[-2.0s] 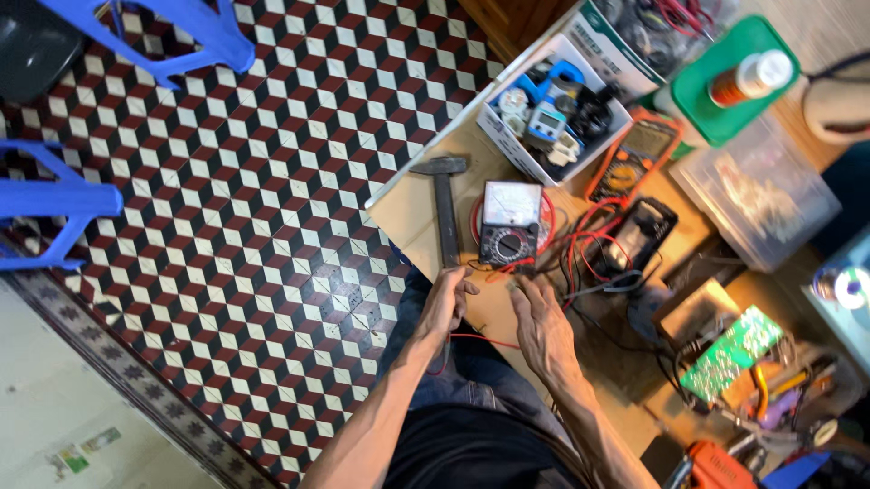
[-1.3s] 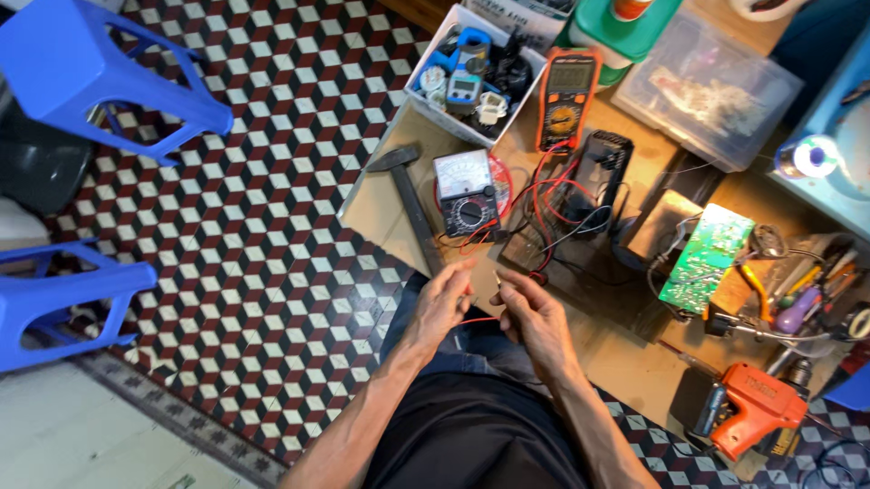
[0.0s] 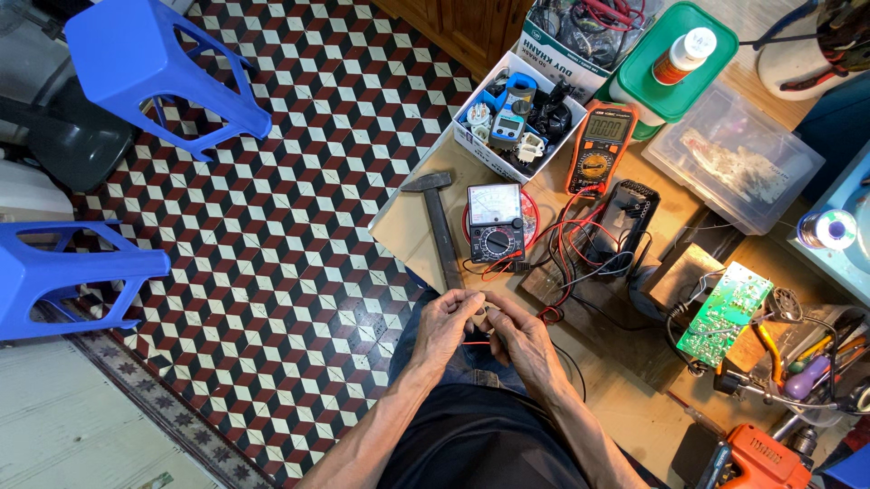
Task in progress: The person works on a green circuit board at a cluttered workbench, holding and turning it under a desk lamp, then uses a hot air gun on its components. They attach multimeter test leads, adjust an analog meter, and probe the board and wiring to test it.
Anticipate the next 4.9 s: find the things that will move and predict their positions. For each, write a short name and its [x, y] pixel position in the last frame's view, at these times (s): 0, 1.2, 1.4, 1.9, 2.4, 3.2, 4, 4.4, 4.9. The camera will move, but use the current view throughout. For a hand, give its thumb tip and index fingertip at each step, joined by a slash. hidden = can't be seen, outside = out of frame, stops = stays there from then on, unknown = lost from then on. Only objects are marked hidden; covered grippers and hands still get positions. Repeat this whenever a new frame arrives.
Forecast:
pair of red and black digital multimeter leads: [481, 326] [523, 358] [657, 393] [656, 376] stops
red test probe with lead: [531, 224] [531, 224] [531, 224] [531, 224] [563, 268] [517, 317] [520, 274] [518, 297] [571, 339]
black test probe with lead: hidden hidden hidden [508, 263] [563, 256] [555, 243] [488, 258] [490, 269] [492, 271]
left hand: [480, 299]/[482, 300] [523, 316]/[528, 324] [497, 292]/[493, 284] [511, 250]/[512, 257] [511, 242]/[518, 259] [553, 254]/[570, 270] [484, 268]/[492, 258] [482, 280]/[494, 263] [488, 259]/[495, 260]
right hand: [493, 312]/[483, 296] [536, 395]/[536, 358] [671, 417]/[676, 388] [553, 311]/[554, 305] [631, 221]/[625, 208] [516, 307]/[520, 294] [543, 259]/[531, 247] [522, 271]/[514, 260] [571, 311]/[565, 315]

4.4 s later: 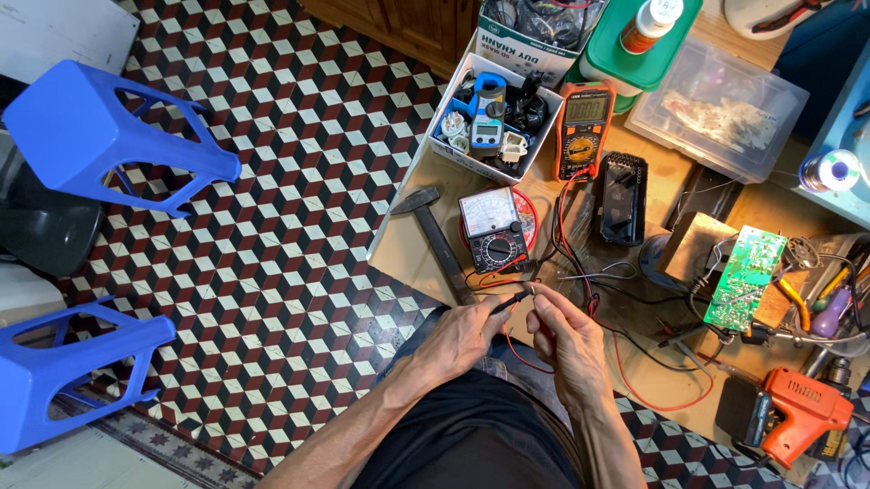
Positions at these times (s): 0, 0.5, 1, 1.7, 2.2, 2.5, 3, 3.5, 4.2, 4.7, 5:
red test probe with lead: [536, 304] [600, 326] [591, 287] [586, 277] [590, 305] [588, 306] [581, 324] [547, 310] [541, 308] stops
left hand: [504, 317]/[511, 294] [502, 288]/[508, 284] [493, 289]/[495, 283] [505, 279]/[507, 277] [568, 286]/[571, 280] [565, 293]/[566, 289] [551, 308]/[552, 304] [526, 301]/[527, 295] stops
right hand: [543, 300]/[530, 286] [594, 312]/[587, 316] [592, 274]/[593, 271] [588, 257]/[592, 261] [589, 287]/[585, 283] [582, 292]/[578, 290] [571, 309]/[566, 306] [556, 318]/[549, 299] [547, 321]/[538, 307] stops

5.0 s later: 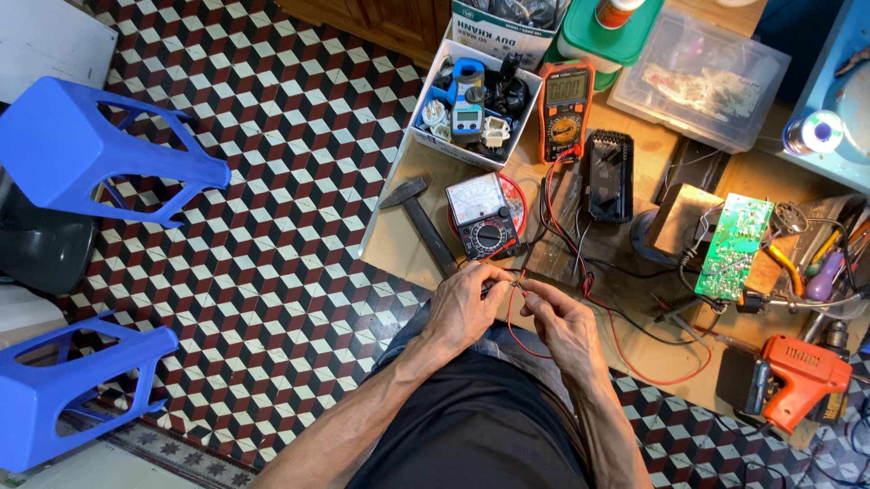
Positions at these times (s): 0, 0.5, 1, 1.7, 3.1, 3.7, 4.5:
red test probe with lead: [527, 285] [530, 293] [532, 307] [545, 294] [546, 293] [535, 290] [530, 284]
black test probe with lead: [489, 285] [490, 291] [491, 299] [503, 312] [496, 295] [491, 282] [489, 278]
left hand: [504, 284]/[505, 277] [505, 290]/[502, 286] [506, 300]/[506, 301] [511, 292]/[522, 287] [517, 295]/[515, 291] [505, 279]/[505, 280] [504, 276]/[501, 276]

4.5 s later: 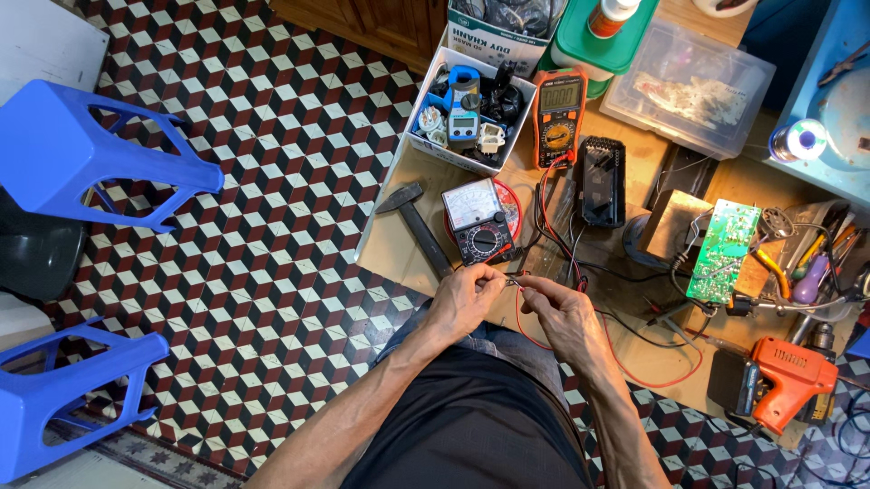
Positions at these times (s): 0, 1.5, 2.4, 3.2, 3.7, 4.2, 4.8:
red test probe with lead: [527, 288] [526, 285] [523, 252] [519, 251] [521, 253] stops
black test probe with lead: [487, 283] [495, 274] [496, 238] [491, 237] [494, 239] stops
left hand: [501, 281]/[499, 281] [501, 275]/[498, 273] [501, 242]/[497, 241] [496, 241]/[492, 241] [499, 244]/[496, 244] [502, 247]/[498, 245] [500, 251]/[496, 249]
right hand: [529, 291]/[520, 282] [529, 285]/[519, 275] [527, 255]/[516, 251] [523, 254]/[513, 250] [526, 257]/[515, 254] [527, 260]/[516, 256] [523, 264]/[512, 258]

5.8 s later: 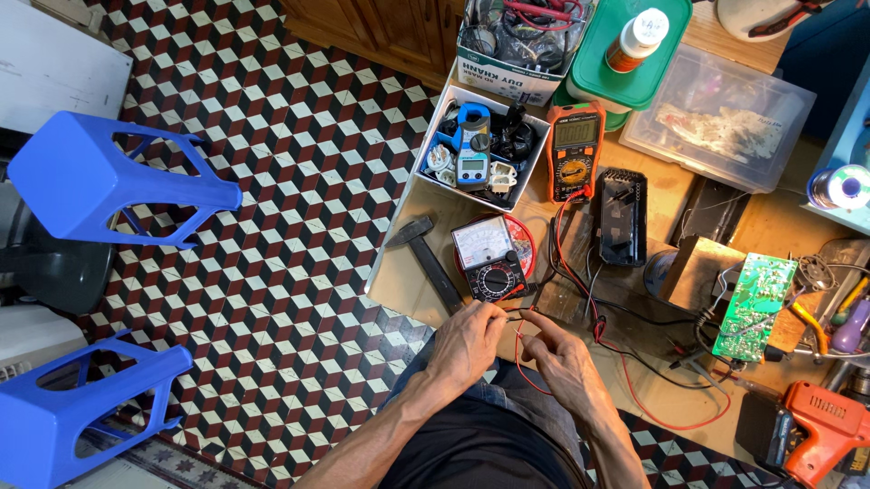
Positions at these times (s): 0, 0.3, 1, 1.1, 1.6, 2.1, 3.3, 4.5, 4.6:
red test probe with lead: [527, 325] [537, 337] [546, 345] [545, 345] [544, 349] [546, 354] [558, 362] outside outside
left hand: [502, 318]/[499, 317] [474, 257]/[473, 258] [481, 241]/[482, 244] [479, 240]/[480, 242] [477, 292]/[467, 289] [492, 291]/[494, 275] [503, 279]/[502, 270] outside outside
right hand: [532, 341]/[526, 316] [542, 343]/[535, 334] [551, 348]/[541, 340] [549, 348]/[540, 341] [549, 351]/[539, 346] [551, 357]/[541, 352] [562, 364]/[551, 359] outside outside

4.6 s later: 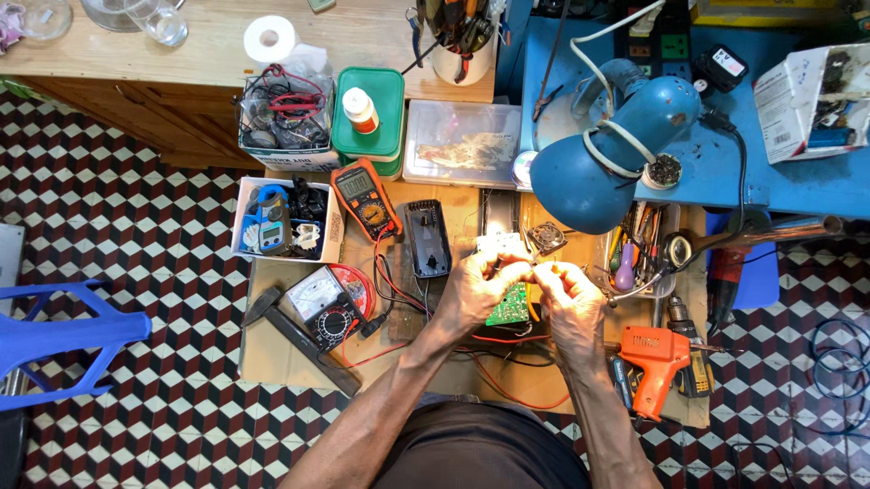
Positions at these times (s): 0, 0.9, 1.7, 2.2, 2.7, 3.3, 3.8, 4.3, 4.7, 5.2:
red test probe with lead: [536, 270] [554, 261] [541, 280] [535, 290] [517, 305] [509, 312] [489, 320] [403, 337] [335, 339] [329, 319]
small black electronic component: [531, 269] [545, 251] [535, 260] [519, 267] [501, 278] [494, 284] [473, 291] [387, 310] [323, 315] [321, 296]
left hand: [520, 268]/[525, 263] [535, 253]/[542, 246] [523, 262]/[529, 259] [506, 273]/[511, 268] [489, 281]/[494, 276] [481, 285]/[488, 281] [460, 294]/[467, 289] [373, 308]/[383, 300] [309, 312]/[324, 306] [310, 295]/[323, 291]
right hand: [541, 270]/[536, 272] [561, 251]/[555, 259] [550, 261]/[543, 271] [548, 278]/[529, 264] [518, 293]/[509, 281] [512, 299]/[503, 282] [489, 303]/[479, 289] [401, 316]/[395, 303] [334, 320]/[332, 308] [329, 301]/[328, 292]

